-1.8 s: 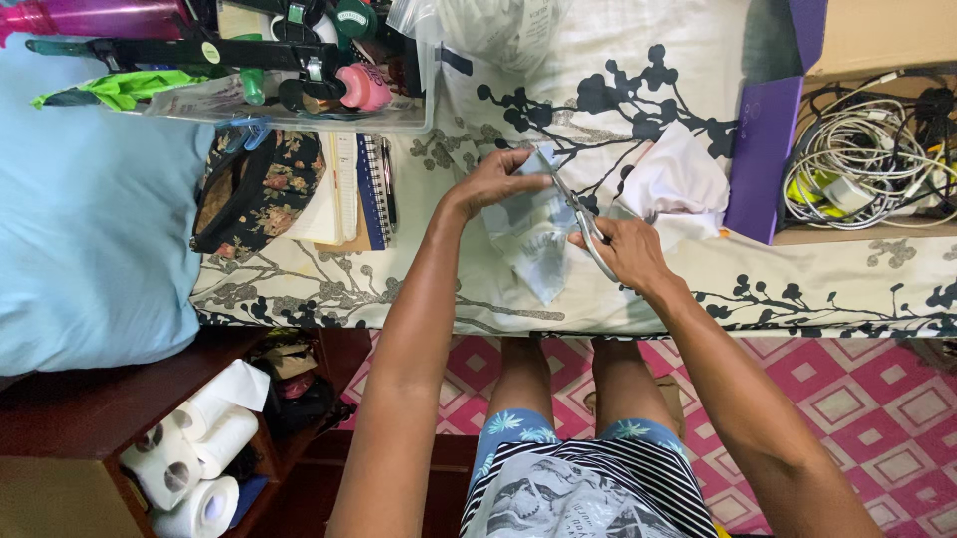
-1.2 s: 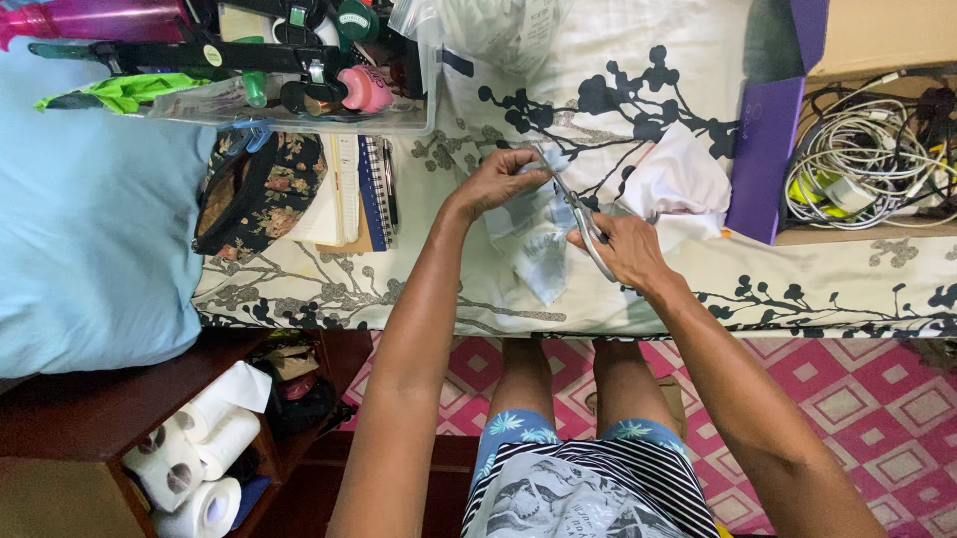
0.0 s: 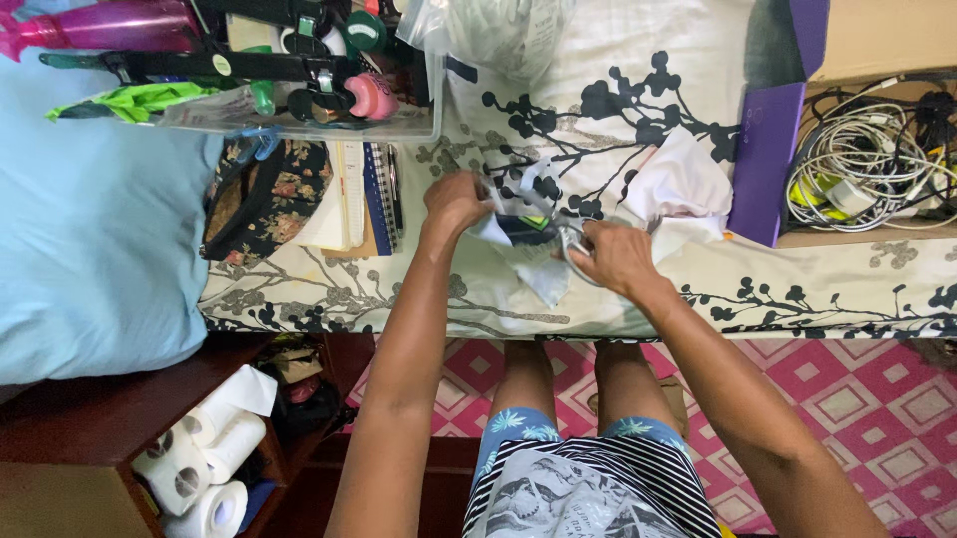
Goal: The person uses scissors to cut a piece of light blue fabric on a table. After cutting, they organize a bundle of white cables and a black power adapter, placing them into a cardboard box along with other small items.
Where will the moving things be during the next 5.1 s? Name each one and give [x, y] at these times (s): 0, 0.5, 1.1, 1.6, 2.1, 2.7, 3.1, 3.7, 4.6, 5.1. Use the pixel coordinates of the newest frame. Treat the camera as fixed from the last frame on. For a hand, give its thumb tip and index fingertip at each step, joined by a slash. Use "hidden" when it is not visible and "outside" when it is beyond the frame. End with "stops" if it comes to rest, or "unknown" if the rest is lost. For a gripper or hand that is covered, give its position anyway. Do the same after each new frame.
thin light blue fabric strip: [526, 179] [567, 176] [643, 169] [892, 214] outside [951, 161] outside outside [941, 67] hidden
coiled white cable bundle: hidden hidden hidden hidden [901, 24] [901, 24] [901, 24] [901, 24] [891, 70] [922, 82]
left hand: [487, 199]/[485, 190] [542, 167]/[535, 164] [617, 142]/[609, 141] [830, 186]/[814, 189] [935, 174]/[916, 179] [956, 146]/[934, 151] outside/[942, 110] outside [865, 50]/[869, 29] [934, 65]/[900, 47]
right hand: [559, 255]/[593, 251] [569, 258]/[584, 232] [683, 212]/[666, 220] outside/[952, 247] outside outside/[946, 169] outside outside [947, 61]/[941, 65] [890, 78]/[883, 77]

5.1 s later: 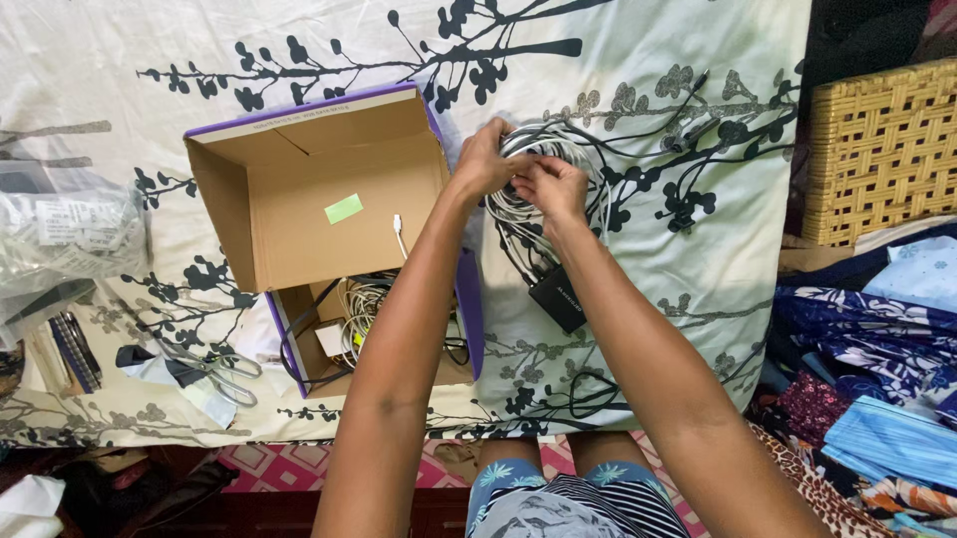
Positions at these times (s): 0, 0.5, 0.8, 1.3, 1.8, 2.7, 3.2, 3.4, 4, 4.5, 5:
coiled white cable bundle: [541, 173] [552, 175] [556, 169] [550, 162] [538, 162] [542, 159] [554, 156] [551, 157] [542, 156] [549, 157] [550, 155]
left hand: [532, 163]/[509, 140] [537, 138]/[518, 128] [509, 131]/[512, 116] [546, 156]/[530, 115] [523, 136]/[519, 119] [514, 161]/[490, 133] [514, 131]/[505, 153] [523, 136]/[504, 130] [492, 125]/[513, 127] [496, 126]/[513, 127] [509, 130]/[513, 128]
right hand: [528, 163]/[524, 161] [524, 156]/[523, 152] [518, 166]/[518, 167] [546, 155]/[557, 155] [529, 148]/[539, 143] [548, 158]/[561, 163] [521, 150]/[518, 153] [518, 154]/[516, 157] [563, 107]/[567, 96] [584, 95]/[581, 86] [558, 163]/[565, 159]

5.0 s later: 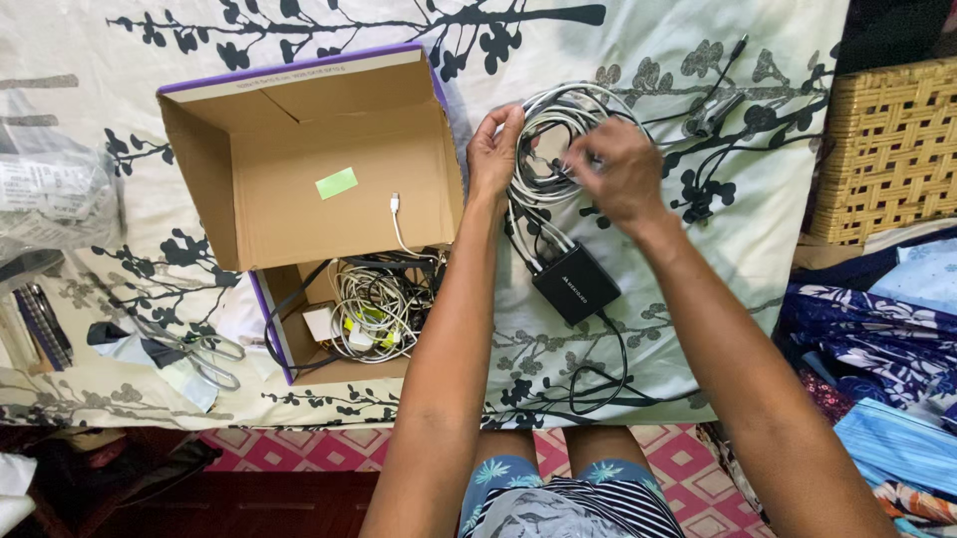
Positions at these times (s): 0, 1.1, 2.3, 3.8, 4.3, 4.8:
thin light blue fabric strip: hidden hidden [520, 96] [553, 124] [558, 121] [536, 112]
left hand: [519, 112]/[523, 111] [502, 83]/[498, 89] [522, 104]/[517, 101] [493, 98]/[482, 110] [480, 81]/[476, 89] [533, 108]/[532, 96]
right hand: [571, 149]/[578, 145] [568, 160]/[569, 151] [532, 96]/[525, 81] [595, 137]/[600, 138] [601, 134]/[604, 136] [532, 91]/[530, 84]

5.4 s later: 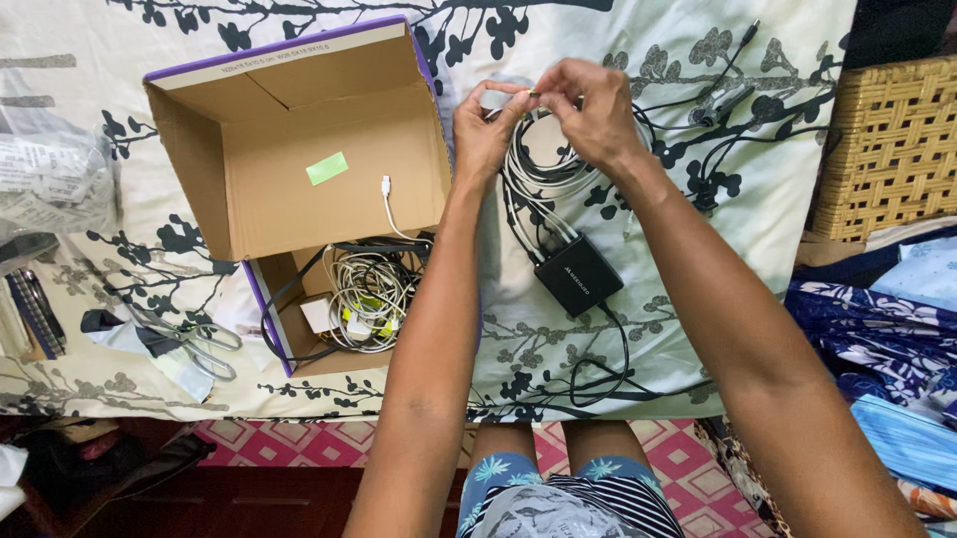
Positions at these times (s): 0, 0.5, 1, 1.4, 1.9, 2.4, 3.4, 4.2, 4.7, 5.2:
thin light blue fabric strip: [516, 99] [513, 113] [528, 108] [521, 118] [514, 117] [468, 123] [461, 122] hidden hidden hidden
coiled white cable bundle: [555, 146] [561, 146] [559, 144] [555, 143] [561, 143] [519, 132] [526, 161] stops
black power adapter: [577, 276] [577, 276] [577, 276] [577, 276] [577, 276] [577, 276] [577, 276] [588, 290] [617, 245] [654, 240]
black power cord: [601, 369] [601, 369] [601, 369] [601, 369] [601, 369] [601, 369] [616, 386] [650, 354] [589, 359] [635, 356]
left hand: [528, 98]/[523, 94] [512, 116]/[511, 99] [513, 110]/[505, 112] [494, 128]/[483, 134] [527, 150]/[488, 150] [477, 150]/[464, 143] [488, 215]/[468, 206] [510, 283]/[520, 284] [505, 323]/[507, 318] [507, 287]/[501, 279]
right hand: [544, 97]/[540, 93] [542, 94]/[517, 87] [547, 101]/[555, 105] [584, 111]/[589, 120] [605, 175]/[651, 123] [604, 116]/[605, 81] [688, 159]/[684, 163] [563, 305]/[570, 280] [596, 266]/[624, 209] [672, 326]/[726, 305]

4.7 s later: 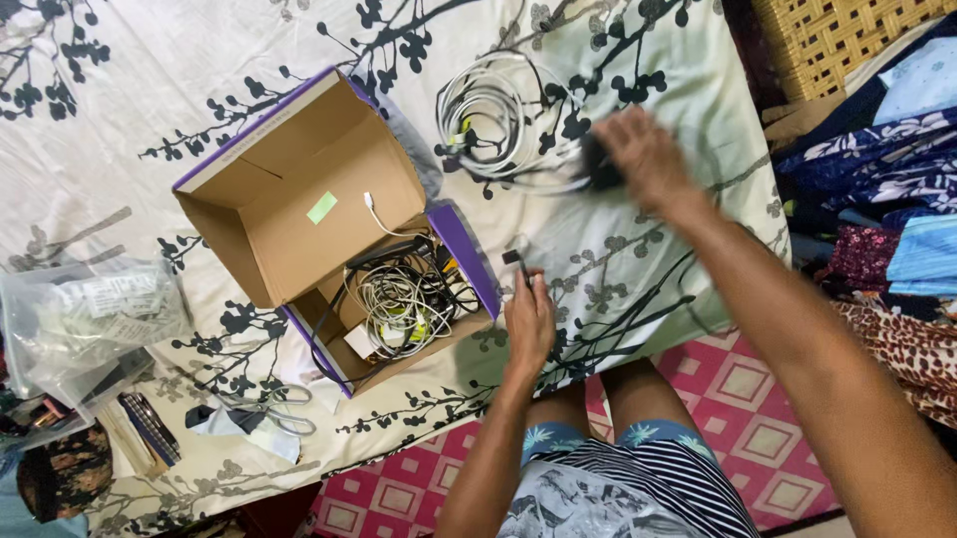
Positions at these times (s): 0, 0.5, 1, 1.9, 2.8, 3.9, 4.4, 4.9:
black power adapter: [603, 158] [631, 137] [631, 137] [631, 137] [631, 137] [631, 137] [644, 140] [628, 139]
black power cord: [636, 284] [680, 264] [696, 236] [702, 124] [617, 205] [665, 164] [699, 126] [686, 135]
left hand: [538, 276]/[540, 274] [530, 248]/[523, 245] [554, 201]/[586, 175] [426, 194]/[425, 195] [532, 163]/[601, 136] [561, 168]/[551, 160] [646, 90]/[633, 114] [601, 99]/[593, 126]
right hand: [604, 198]/[602, 132] [704, 222]/[749, 180] [656, 250]/[651, 233] outside/[940, 158] [593, 328]/[583, 324] [740, 201]/[730, 185] [688, 223]/[691, 218] [814, 113]/[818, 118]

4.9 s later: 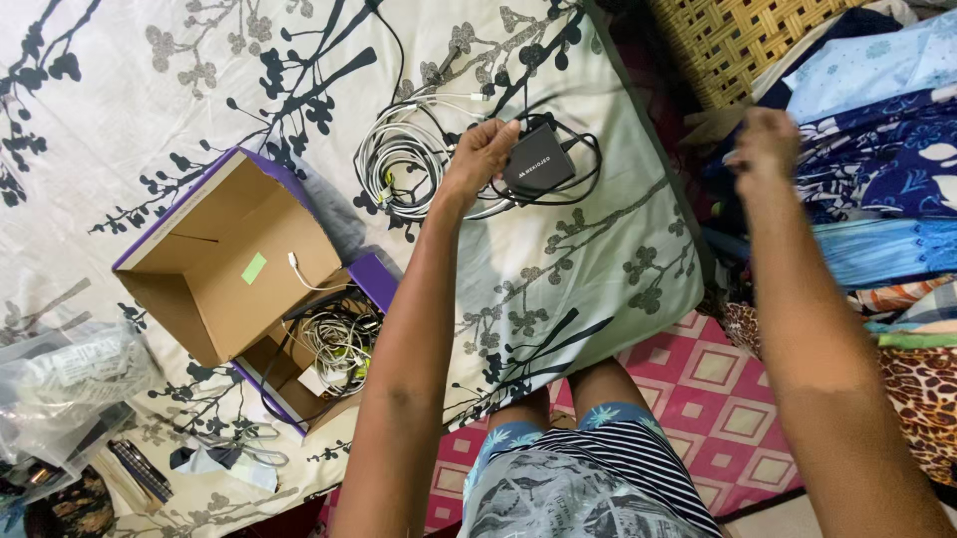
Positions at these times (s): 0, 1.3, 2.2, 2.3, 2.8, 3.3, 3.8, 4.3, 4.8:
coiled white cable bundle: [408, 161] [408, 161] [428, 164] [428, 156] [401, 161] stops
black power adapter: [535, 161] [539, 166] [517, 172] [508, 175] [501, 170] [527, 145] stops
black power cord: [576, 161] [546, 196] [510, 239] stops
purple cardboard box of cables: [265, 288] [265, 288] [265, 288] [265, 288] [265, 288] [265, 288] [313, 284] [265, 290] [262, 299]
left hand: [513, 122]/[511, 147] [527, 126]/[515, 142] [387, 167]/[388, 138] [383, 159]/[383, 129] [415, 227]/[397, 196] [319, 357]/[302, 347] [325, 354]/[312, 346] [285, 334]/[288, 327] [344, 366]/[322, 356]
right hand: [749, 113]/[754, 117] [540, 141]/[529, 111] [532, 215]/[493, 139] [524, 217]/[489, 134] [510, 222]/[484, 135] [452, 213]/[443, 174] [401, 321]/[374, 304] [348, 309]/[336, 307] [342, 310]/[338, 304]

